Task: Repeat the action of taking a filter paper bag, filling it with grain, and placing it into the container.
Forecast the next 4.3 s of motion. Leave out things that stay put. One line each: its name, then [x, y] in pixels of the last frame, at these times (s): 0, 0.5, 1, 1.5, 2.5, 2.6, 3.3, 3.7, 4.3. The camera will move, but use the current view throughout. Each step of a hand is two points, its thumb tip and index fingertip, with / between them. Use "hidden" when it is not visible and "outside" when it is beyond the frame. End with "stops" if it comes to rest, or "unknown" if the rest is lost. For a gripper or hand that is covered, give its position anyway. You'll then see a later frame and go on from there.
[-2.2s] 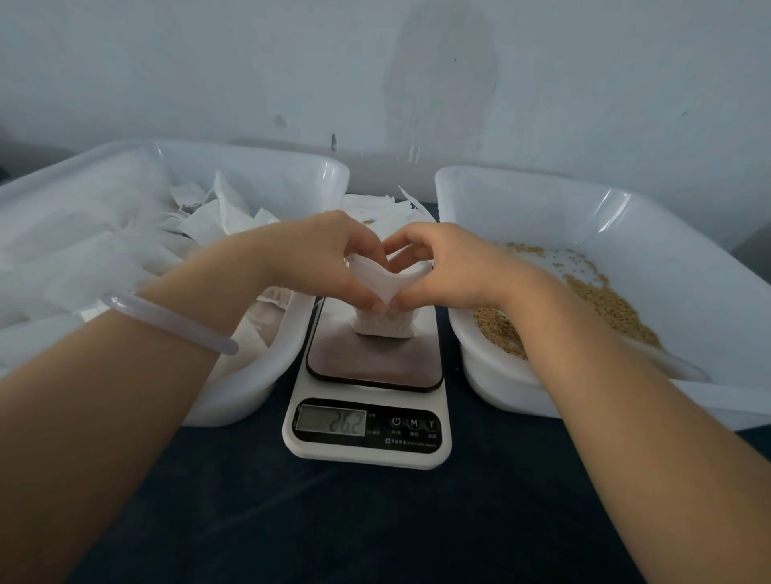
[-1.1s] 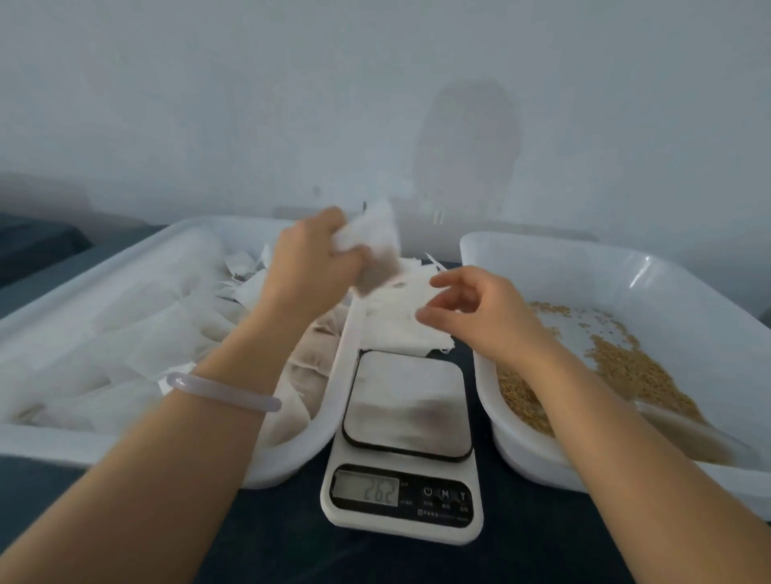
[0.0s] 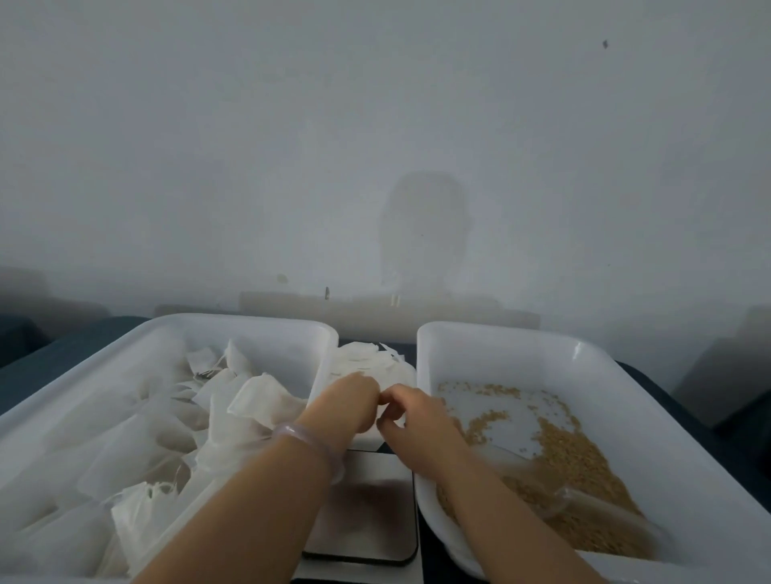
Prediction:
white filter paper bag: hidden hidden hidden [379, 384] [390, 405] [392, 406] [378, 383] [384, 391] [385, 390]
left hand: [363, 401]/[366, 399] [360, 426]/[360, 423] [359, 397]/[360, 394] [387, 380]/[377, 390] [379, 369]/[366, 382] [387, 378]/[376, 378] [390, 387]/[374, 384] [389, 396]/[361, 398] [381, 403]/[368, 398]
right hand: [384, 410]/[373, 399] [389, 417]/[397, 418] [390, 415]/[398, 418] [390, 373]/[402, 359] [396, 367]/[402, 354] [393, 373]/[398, 356] [378, 382]/[380, 380] [402, 358]/[390, 383] [404, 388]/[392, 402]

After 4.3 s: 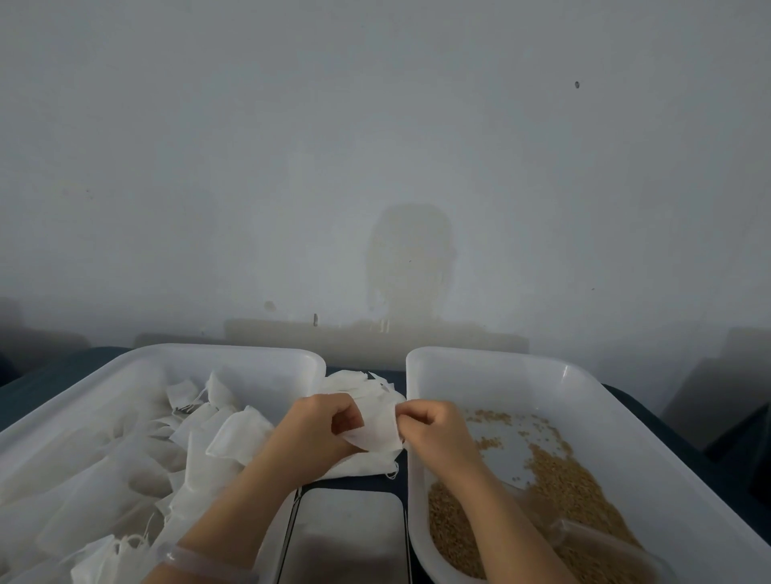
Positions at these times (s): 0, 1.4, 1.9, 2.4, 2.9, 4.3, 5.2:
white filter paper bag: [373, 424] [391, 446] [387, 432] [387, 434] [388, 435] [501, 481] [515, 460]
clear plastic scoop: [554, 530] [554, 530] [523, 517] [519, 469] [533, 504] [586, 464] [576, 442]
left hand: [370, 438]/[356, 433] [407, 481]/[395, 436] [425, 473]/[394, 418] [422, 473]/[393, 419] [427, 474]/[403, 417] [548, 535]/[521, 474] [563, 488]/[512, 439]
right hand: [394, 421]/[381, 437] [399, 440]/[402, 459] [570, 564]/[564, 531] [552, 482]/[538, 453] [571, 511]/[549, 483] [627, 447]/[598, 421] [603, 412]/[575, 393]

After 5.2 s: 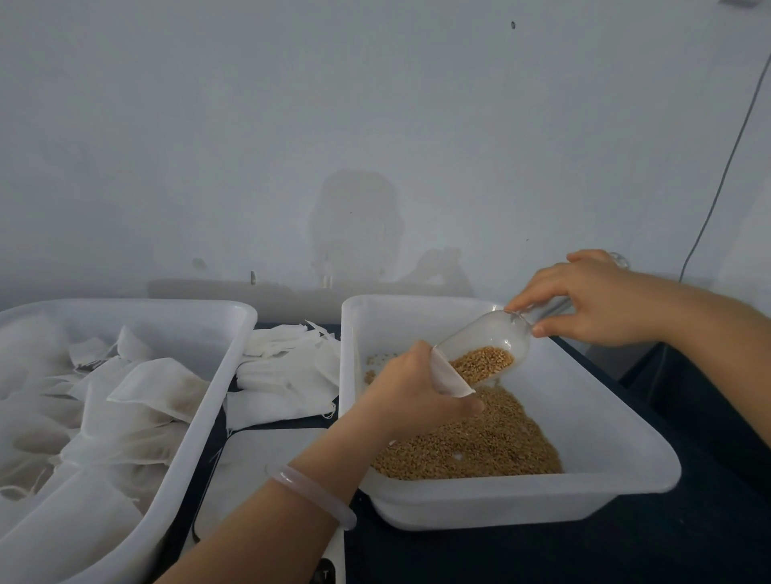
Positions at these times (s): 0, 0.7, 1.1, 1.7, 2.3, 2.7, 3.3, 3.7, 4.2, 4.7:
white filter paper bag: [441, 380] [439, 392] [397, 365] [373, 377] [404, 387] [402, 389] [393, 384] [393, 350] [415, 314] [310, 334]
clear plastic scoop: [488, 344] [491, 343] [494, 355] [476, 397] [477, 330] [467, 336] [484, 337] [459, 436] [468, 459] [468, 459]
left hand: [483, 399]/[439, 363] [486, 398]/[440, 364] [442, 360]/[401, 334] [408, 345]/[394, 341] [434, 395]/[409, 353] [438, 399]/[410, 365] [422, 372]/[407, 363] [414, 304]/[439, 321] [426, 278]/[430, 287] [308, 384]/[317, 355]
right hand: [519, 326]/[495, 310] [519, 321]/[490, 301] [525, 370]/[508, 342] [512, 401]/[495, 378] [519, 318]/[497, 298] [503, 314]/[480, 293] [527, 342]/[512, 315] [471, 429]/[462, 391] [424, 305]/[416, 309] [293, 381]/[300, 344]

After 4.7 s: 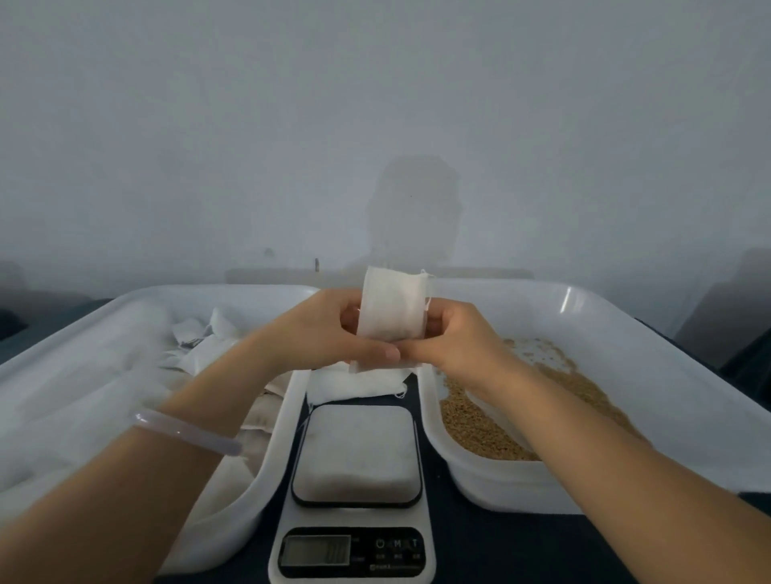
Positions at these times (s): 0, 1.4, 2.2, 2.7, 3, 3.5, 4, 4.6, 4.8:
white filter paper bag: [392, 313] [365, 408] [365, 423] [359, 421] [358, 420] [361, 420] [362, 419] [324, 323] [242, 302]
left hand: [391, 362]/[399, 334] [359, 408]/[347, 402] [369, 426]/[356, 410] [371, 433]/[361, 410] [367, 431]/[364, 404] [370, 429]/[360, 406] [365, 431]/[356, 409] [315, 314]/[294, 334] [248, 317]/[242, 326]
right hand: [377, 358]/[380, 324] [379, 412]/[403, 406] [369, 429]/[366, 409] [355, 445]/[353, 369] [350, 446]/[352, 359] [352, 440]/[351, 362] [356, 433]/[349, 371] [376, 340]/[388, 302] [382, 340]/[387, 306]

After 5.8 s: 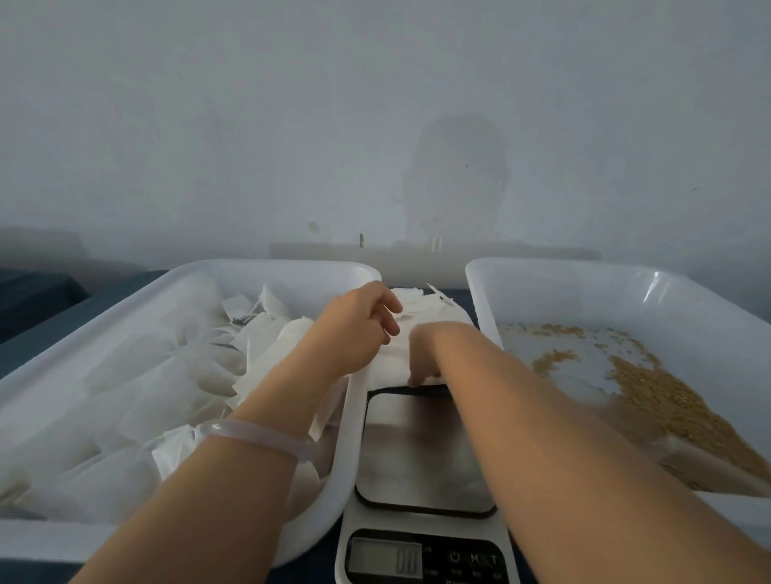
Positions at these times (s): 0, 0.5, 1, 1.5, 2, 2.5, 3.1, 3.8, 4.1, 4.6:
white filter paper bag: hidden hidden [452, 287] [436, 349] [429, 334] [423, 328] [439, 322] [440, 330] [443, 322] [441, 339]
left hand: [360, 318]/[396, 311] [361, 311]/[396, 302] [431, 276]/[433, 295] [427, 326]/[420, 344] [440, 311]/[414, 328] [457, 345]/[401, 331] [440, 330]/[421, 337] [422, 331]/[415, 332] [434, 341]/[410, 335] [461, 390]/[445, 293]
right hand: [410, 371]/[422, 361] [410, 338]/[407, 336] [465, 287]/[459, 304] [442, 309]/[444, 264] [448, 299]/[450, 284] [437, 306]/[440, 343] [450, 296]/[457, 327] [442, 335]/[448, 351] [449, 323]/[441, 324] [458, 350]/[447, 355]

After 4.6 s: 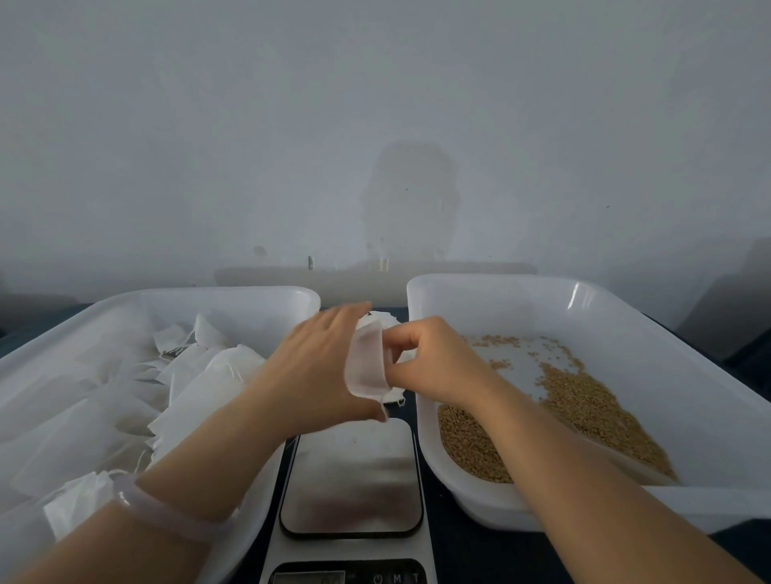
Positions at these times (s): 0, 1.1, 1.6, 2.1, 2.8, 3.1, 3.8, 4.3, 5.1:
white filter paper bag: [366, 361] [358, 373] [361, 375] [360, 378] [367, 370] [488, 311] [501, 392] [522, 401] [522, 402]
clear plastic scoop: [620, 461] [581, 360] [680, 432] [566, 464] [607, 421] [608, 411] [625, 347] [618, 367] [595, 337]
left hand: [388, 410]/[371, 315] [397, 348]/[381, 355] [401, 352]/[382, 358] [396, 359]/[382, 371] [418, 366]/[378, 345] [542, 331]/[499, 295] [548, 406]/[524, 365] [579, 424]/[530, 376] [563, 391]/[517, 370]
right hand: [383, 370]/[368, 376] [625, 374]/[635, 346] [758, 431]/[727, 404] [601, 459]/[566, 439] [664, 411]/[633, 393] [664, 403]/[636, 384] [676, 326]/[638, 314] [642, 327]/[607, 314] [613, 275]/[570, 266]

